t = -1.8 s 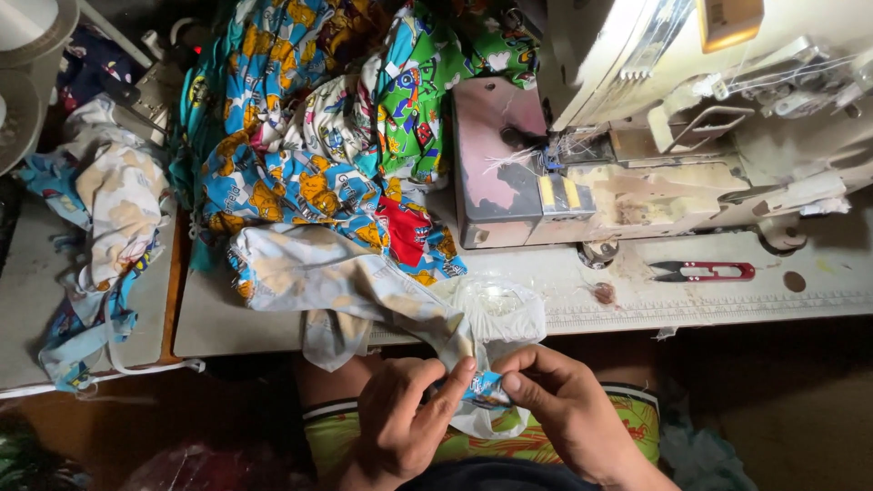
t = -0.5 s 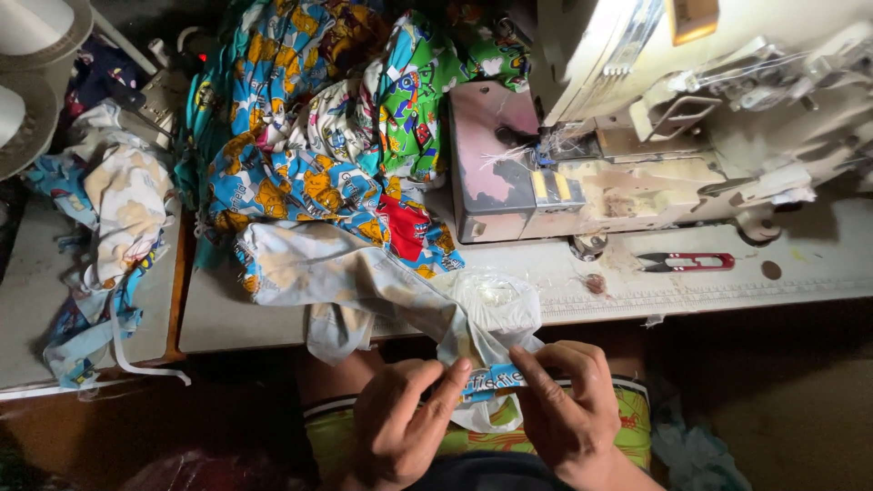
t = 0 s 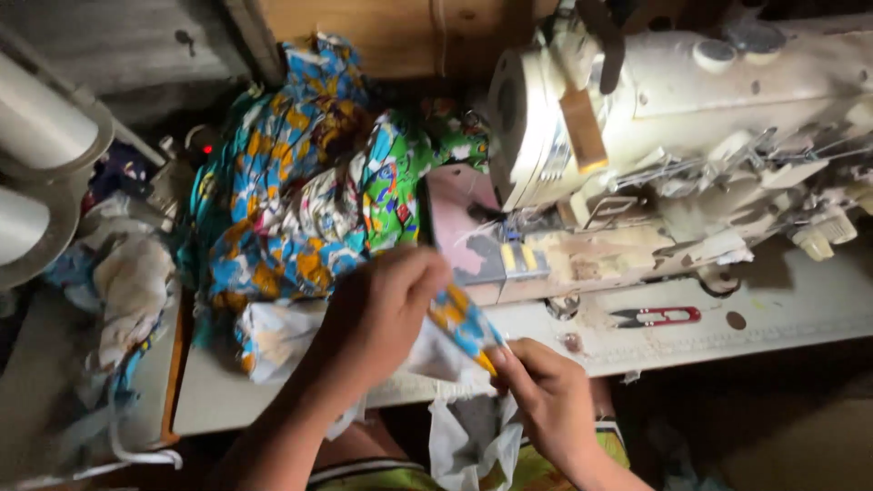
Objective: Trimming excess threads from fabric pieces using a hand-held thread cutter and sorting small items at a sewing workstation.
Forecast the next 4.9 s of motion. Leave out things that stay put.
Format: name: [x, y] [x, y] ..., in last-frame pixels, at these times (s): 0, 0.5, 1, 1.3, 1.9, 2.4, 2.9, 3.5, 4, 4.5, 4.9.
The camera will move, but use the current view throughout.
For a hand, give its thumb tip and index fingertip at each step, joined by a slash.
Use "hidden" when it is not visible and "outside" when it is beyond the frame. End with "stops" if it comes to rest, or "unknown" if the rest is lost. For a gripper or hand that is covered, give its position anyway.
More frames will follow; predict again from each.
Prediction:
inside-out pale printed garment: [409, 341] [454, 298] [456, 288] [461, 283] [416, 269] [397, 285] [386, 308] [383, 337] [406, 282] [392, 337] [386, 329]
left hand: [439, 280]/[440, 289] [493, 210]/[484, 220] [494, 204]/[483, 206] [491, 204]/[481, 197] [489, 206]/[490, 193] [482, 217]/[477, 231] [487, 225]/[482, 217] [494, 290]/[489, 267] [472, 215]/[451, 204] [488, 273]/[496, 278] [522, 282]/[495, 280]
right hand: [498, 354]/[499, 379] [524, 295]/[511, 324] [524, 297]/[508, 319] [524, 304]/[514, 332] [526, 277]/[503, 318] [545, 299]/[530, 289] [511, 260]/[507, 261] [510, 347]/[509, 350] [509, 287]/[502, 292] [512, 348]/[511, 345] [508, 310]/[502, 298]

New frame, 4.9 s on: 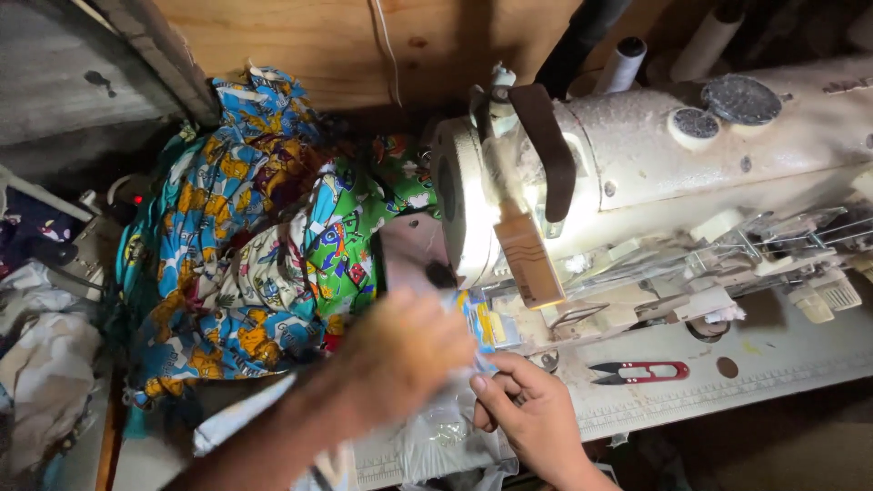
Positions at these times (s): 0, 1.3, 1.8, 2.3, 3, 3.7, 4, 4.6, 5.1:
inside-out pale printed garment: [327, 436] [292, 408] [305, 397] [296, 401] [273, 436] [273, 433] [279, 440] [298, 447] [297, 447]
red thread snips: [641, 371] [641, 371] [641, 371] [641, 371] [609, 348] [463, 395] [491, 353] [496, 404] [514, 400]
left hand: [477, 392]/[452, 370] [433, 276]/[445, 270] [468, 281]/[456, 283] [454, 259]/[442, 271] [422, 367]/[390, 349] [389, 368]/[385, 397] [407, 403]/[410, 386] [423, 403]/[432, 409] [414, 405]/[422, 403]
right hand: [475, 384]/[468, 366] [640, 390]/[624, 354] unknown

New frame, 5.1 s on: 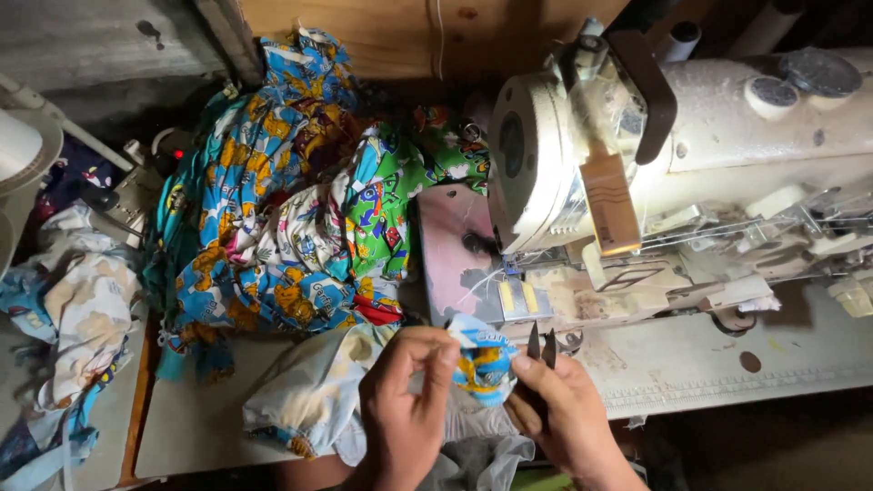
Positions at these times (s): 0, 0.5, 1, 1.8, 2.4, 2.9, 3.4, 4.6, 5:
inside-out pale printed garment: [334, 389] [344, 392] [361, 401] [369, 388] [264, 444] [350, 365] [361, 367] [359, 383] [356, 385]
red thread snips: [540, 368] [532, 375] [531, 380] [653, 349] stops
left hand: [454, 355]/[459, 357] [486, 350]/[490, 353] [491, 362]/[491, 366] [321, 397]/[289, 380] [118, 363]/[104, 379] [514, 387]/[507, 387] [530, 434]/[481, 436] [464, 443]/[466, 424] [454, 463]/[456, 437]
right hand: [514, 359]/[510, 378] [503, 377]/[492, 373] [517, 374]/[525, 359] [445, 484]/[442, 463] [459, 475]/[464, 469] [534, 403]/[534, 371] [518, 424]/[519, 421] [509, 484]/[511, 442] [499, 470]/[495, 433]

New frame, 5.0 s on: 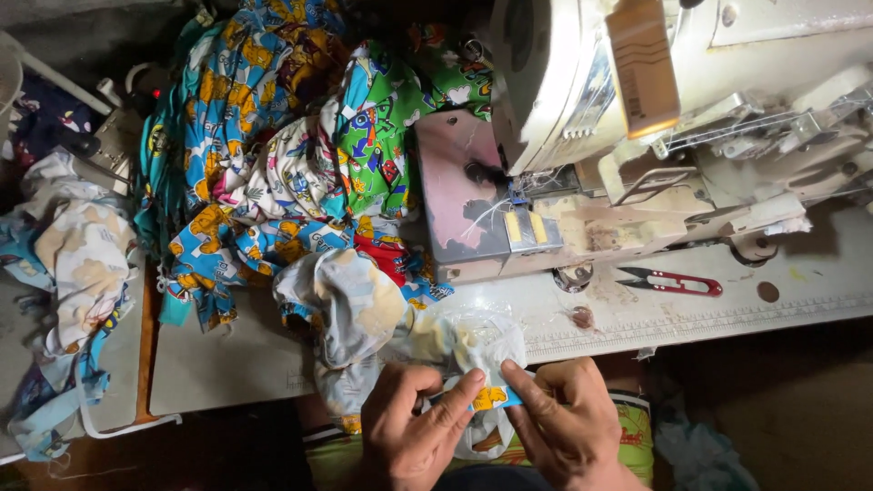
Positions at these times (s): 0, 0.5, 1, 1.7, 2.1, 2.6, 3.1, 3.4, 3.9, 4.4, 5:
inside-out pale printed garment: [368, 316] [373, 328] [356, 274] [361, 262] [364, 254] [404, 246] [385, 294] [382, 309] [393, 293] [405, 264] [378, 287]
left hand: [472, 389]/[475, 363] [438, 398]/[445, 382] [498, 170]/[485, 178] [507, 149]/[490, 152] [489, 153]/[486, 140] [494, 179]/[477, 172] [514, 215]/[506, 215] [510, 225]/[509, 211] [501, 232]/[492, 230] [487, 195]/[486, 181] [509, 250]/[505, 238]
right hand: [517, 397]/[513, 362] [531, 407]/[525, 382] [524, 262]/[514, 295] [540, 269]/[523, 285] [536, 255]/[522, 293] [539, 236]/[523, 292] [531, 231]/[516, 198] [502, 246]/[513, 261] [514, 284]/[515, 310] [511, 274]/[507, 273] [521, 313]/[522, 307]

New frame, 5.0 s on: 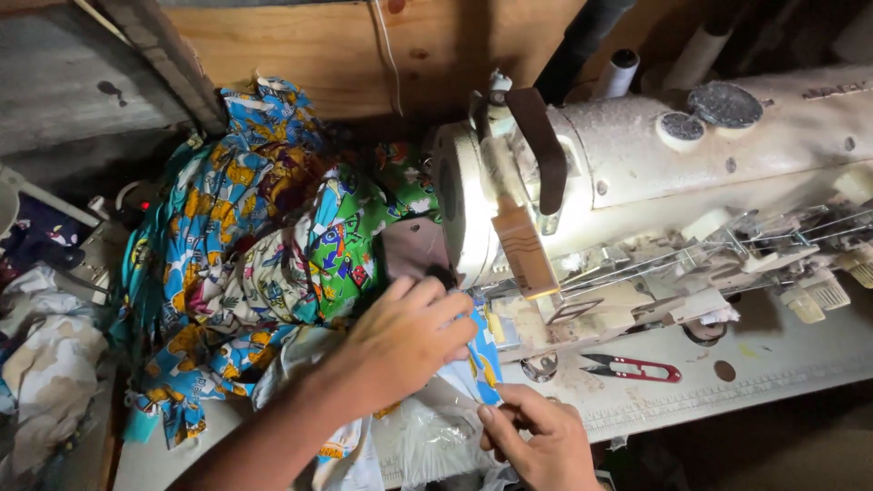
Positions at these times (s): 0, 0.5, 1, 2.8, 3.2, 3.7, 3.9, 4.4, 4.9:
inside-out pale printed garment: [341, 396] [329, 376] [330, 382] [329, 371] [347, 386] [293, 430] [305, 428] [306, 419] [311, 430]
red thread snips: [632, 368] [632, 368] [632, 368] [632, 368] [632, 368] [615, 369] [503, 370] [449, 357] [488, 393]
left hand: [465, 352]/[460, 340] [461, 349]/[462, 367] [477, 356]/[459, 354] [459, 276]/[451, 294] [432, 265]/[405, 260] [399, 359]/[383, 328] [393, 334]/[385, 330] [390, 361]/[386, 373] [394, 392]/[382, 411]
right hand: [482, 413]/[484, 406] [479, 390]/[475, 372] [485, 362]/[475, 346] outside [742, 406]/[681, 405] [616, 373]/[617, 338] [495, 370]/[504, 324] [439, 356]/[445, 332] [460, 388]/[455, 377]

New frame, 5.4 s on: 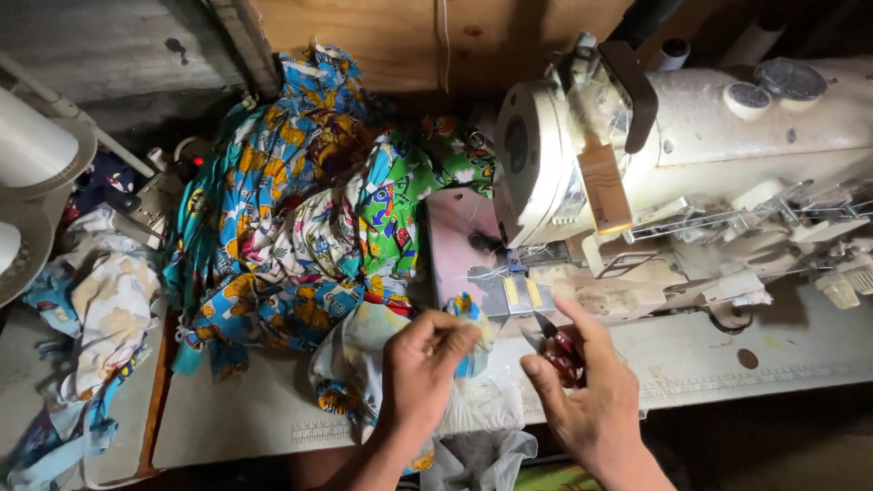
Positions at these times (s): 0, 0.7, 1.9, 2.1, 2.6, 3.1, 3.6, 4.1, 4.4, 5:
inside-out pale printed garment: [368, 366] [376, 368] [410, 389] [481, 435] hidden hidden hidden hidden hidden hidden
red thread snips: [559, 349] [511, 353] [631, 361] [643, 363] [643, 363] [643, 363] [643, 363] [643, 363] [643, 363] hidden
blue and orange printed garment: [280, 311] [280, 311] [280, 311] [280, 311] [326, 320] [311, 361] outside outside outside outside
left hand: [477, 332]/[473, 338] [473, 343]/[470, 346] [365, 398]/[366, 378] [415, 390]/[421, 375] [355, 351]/[346, 324] [281, 374]/[263, 350] outside outside outside outside
right hand: [527, 358]/[545, 316] [498, 353]/[503, 337] [625, 363]/[627, 355] unknown

